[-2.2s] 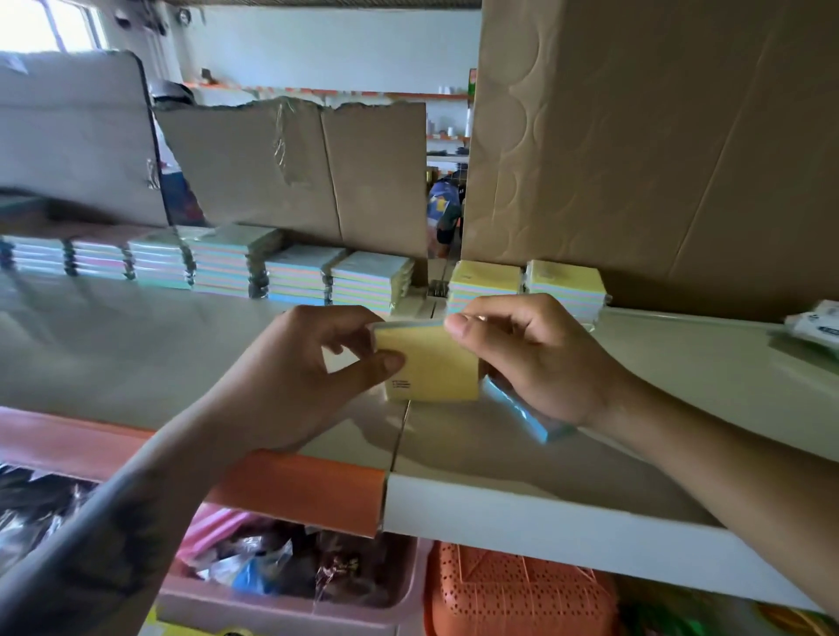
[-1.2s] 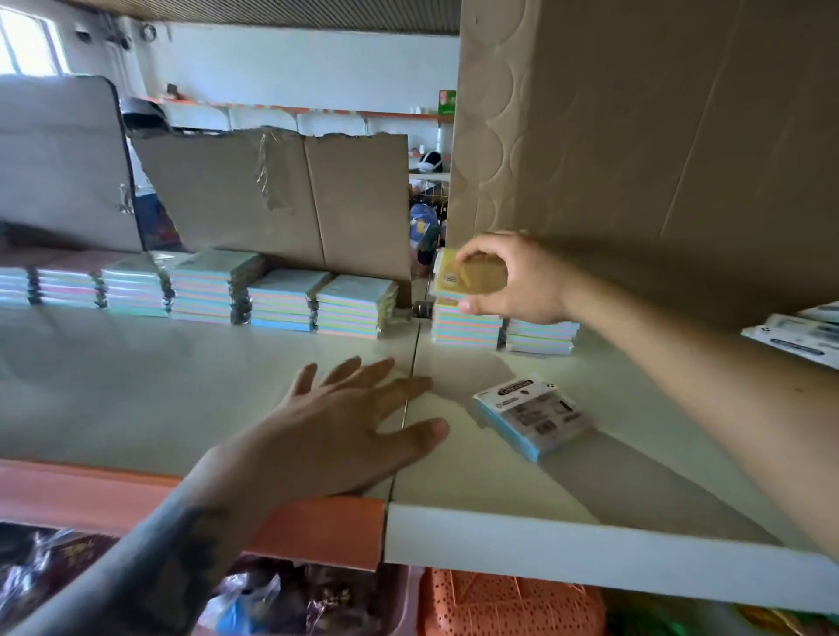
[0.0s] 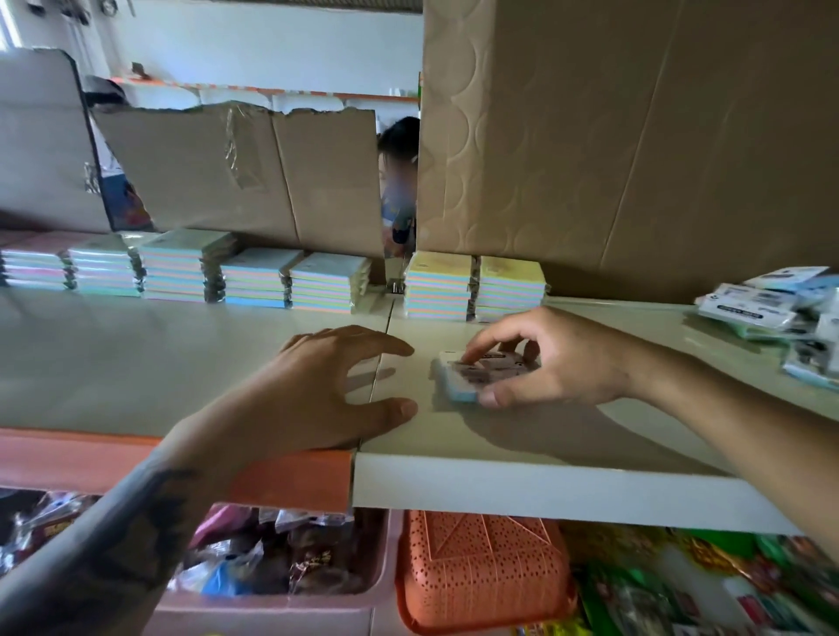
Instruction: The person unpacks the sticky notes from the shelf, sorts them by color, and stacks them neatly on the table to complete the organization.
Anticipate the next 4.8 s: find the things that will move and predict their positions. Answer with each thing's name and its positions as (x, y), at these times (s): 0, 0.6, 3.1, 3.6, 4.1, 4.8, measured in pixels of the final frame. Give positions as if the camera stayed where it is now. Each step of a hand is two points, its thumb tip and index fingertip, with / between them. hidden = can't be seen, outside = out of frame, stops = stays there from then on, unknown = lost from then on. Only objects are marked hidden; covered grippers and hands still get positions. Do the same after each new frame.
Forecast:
multicolor striped sticky note pack: (482, 375) (414, 338) hidden hidden outside outside
left hand: (418, 407)/(416, 348) (384, 335)/(376, 334) unknown
right hand: (476, 400)/(463, 364) (402, 334)/(401, 311) outside outside outside outside/(19, 326)

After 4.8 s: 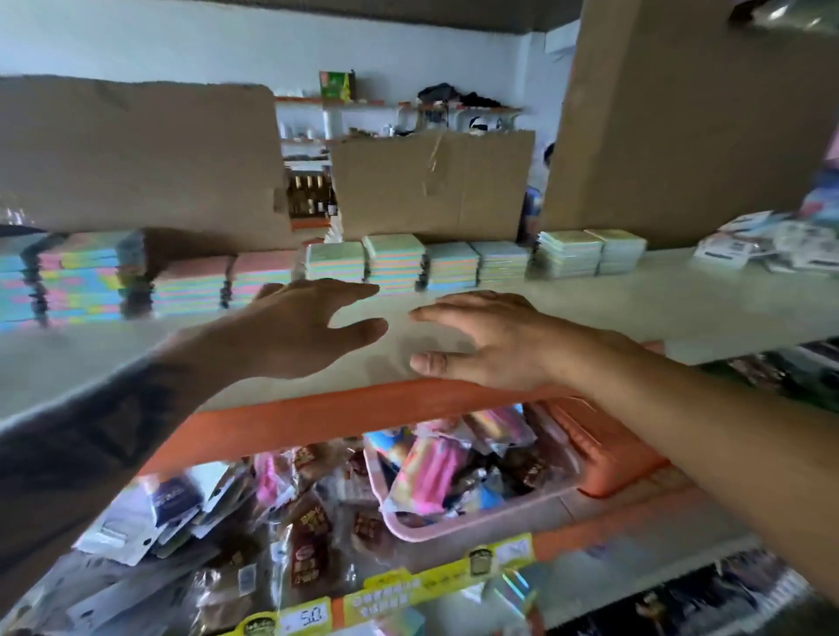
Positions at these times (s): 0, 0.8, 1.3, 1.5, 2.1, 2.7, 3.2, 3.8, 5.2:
orange-yellow sticky note pack: hidden (828, 251) (828, 251) (822, 253) (807, 251) (744, 269) (743, 253) (746, 258) (769, 274)
yellow sticky note pack: hidden (749, 252) (749, 252) (750, 245) (737, 247) (713, 282) (719, 294) (719, 294) (729, 252)
left hand: (395, 319)/(380, 290) outside/(791, 298) (783, 266)/(757, 248) (767, 261)/(746, 240) (749, 257)/(729, 250) (754, 286)/(682, 267) (721, 255)/(715, 265) (750, 262)/(706, 264) (733, 254)/(713, 258)
right hand: (415, 359)/(409, 310) outside (835, 280)/(827, 250) (815, 277)/(801, 241) (807, 273)/(772, 241) (738, 281)/(729, 271) (757, 234)/(724, 243) (751, 282)/(732, 253) (763, 256)/(732, 228)

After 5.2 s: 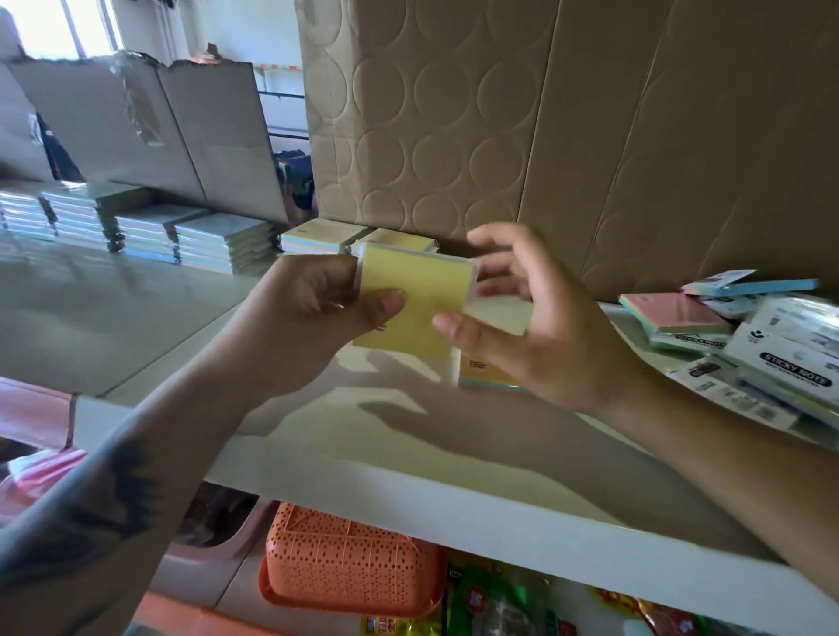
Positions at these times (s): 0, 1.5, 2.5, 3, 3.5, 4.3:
orange-yellow sticky note pack: (488, 371) (463, 354) (311, 249) (324, 218) (314, 217) (331, 222)
yellow sticky note pack: (413, 302) (327, 324) (210, 318) (208, 320) (213, 320) (245, 299)
left hand: (412, 307)/(399, 306) (318, 384)/(335, 284) (160, 339)/(239, 289) (154, 338)/(237, 288) (164, 343)/(237, 291) (196, 327)/(244, 264)
right hand: (441, 325)/(461, 260) (453, 395)/(436, 302) (271, 270)/(292, 235) (306, 238)/(306, 219) (282, 229)/(289, 227) (233, 337)/(253, 290)

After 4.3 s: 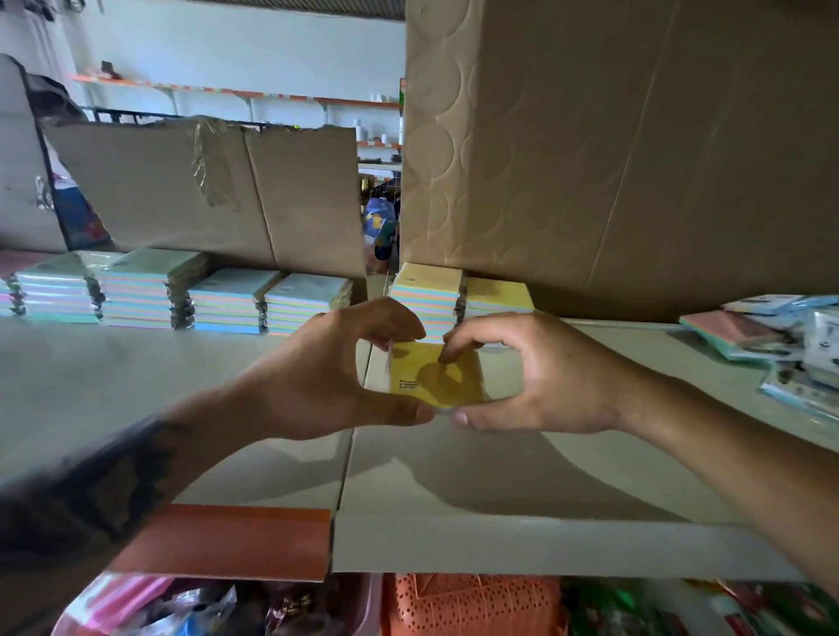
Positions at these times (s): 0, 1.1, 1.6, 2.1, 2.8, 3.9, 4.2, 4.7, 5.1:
yellow sticky note pack: (437, 375) (496, 283) stops
pink sticky note pack: (732, 328) (732, 328) (732, 328) (732, 328) (747, 327) (651, 375) (492, 388) (334, 418) (365, 424)
yellow sticky note pack: outside outside outside outside outside (771, 364) (596, 379) (466, 418) (442, 413)
left hand: (431, 417)/(423, 339) (428, 430)/(412, 357) (520, 390)/(481, 329) (793, 404)/(707, 346) (786, 354)/(751, 321) (701, 419)/(617, 343) (527, 431)/(464, 352) (358, 459)/(344, 378) (416, 426)/(421, 388)
right hand: (450, 418)/(443, 365) (509, 305)/(489, 288) (546, 360)/(534, 291) (821, 397)/(790, 339) outside/(833, 325) (745, 406)/(715, 326) (583, 420)/(553, 342) (457, 457)/(438, 396) (465, 417)/(460, 407)

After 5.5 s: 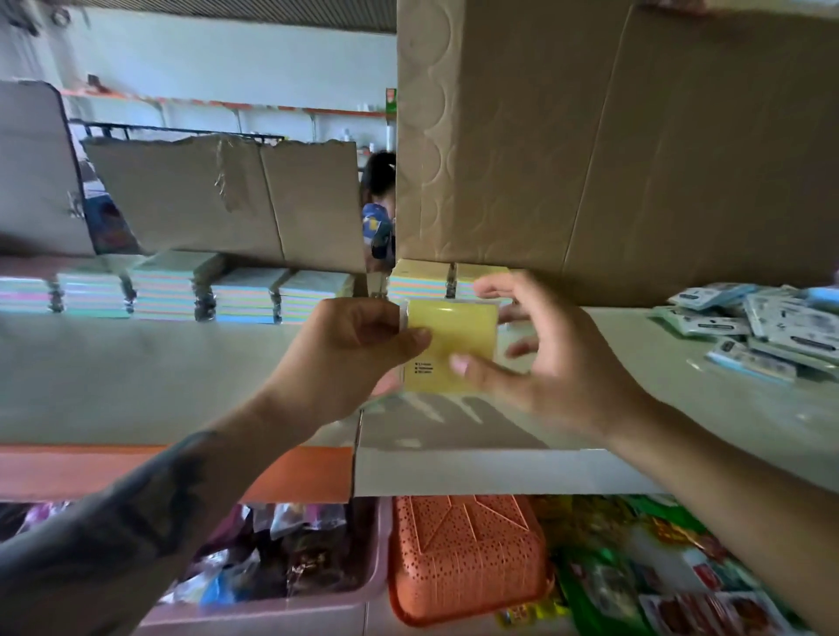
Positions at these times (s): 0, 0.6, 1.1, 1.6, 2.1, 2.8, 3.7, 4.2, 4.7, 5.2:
pink sticky note pack: (387, 383) (382, 380) (379, 378) (379, 379) (367, 375) (273, 358) outside outside outside (2, 257)
yellow sticky note pack: (448, 346) (482, 305) (481, 268) stops
left hand: (434, 341)/(420, 341) (445, 345)/(431, 351) (420, 387)/(405, 349) (420, 390)/(404, 352) (398, 404)/(385, 340) (299, 376)/(284, 285) outside/(11, 327) outside outside outside
right hand: (452, 361)/(464, 298) (480, 349)/(474, 294) (482, 290)/(475, 272) (480, 288)/(469, 267) (473, 275)/(470, 248) (320, 353)/(316, 319) outside/(13, 337) outside outside outside/(11, 258)

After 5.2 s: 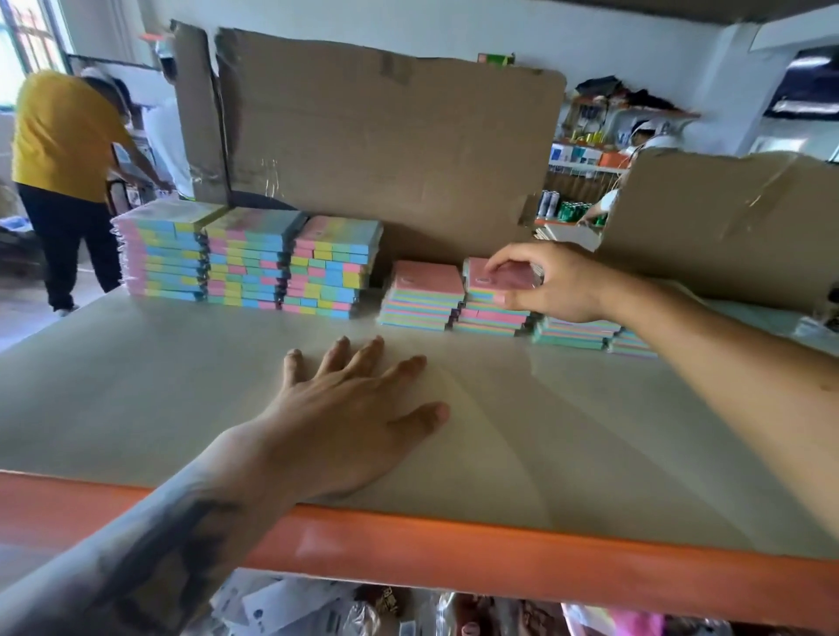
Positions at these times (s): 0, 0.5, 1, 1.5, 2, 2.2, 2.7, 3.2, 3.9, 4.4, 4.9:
left hand: (441, 407)/(423, 347) (485, 401)/(460, 339) outside outside outside outside outside outside outside outside outside
right hand: (490, 302)/(484, 273) (512, 304)/(506, 259) outside outside outside outside outside outside outside outside outside

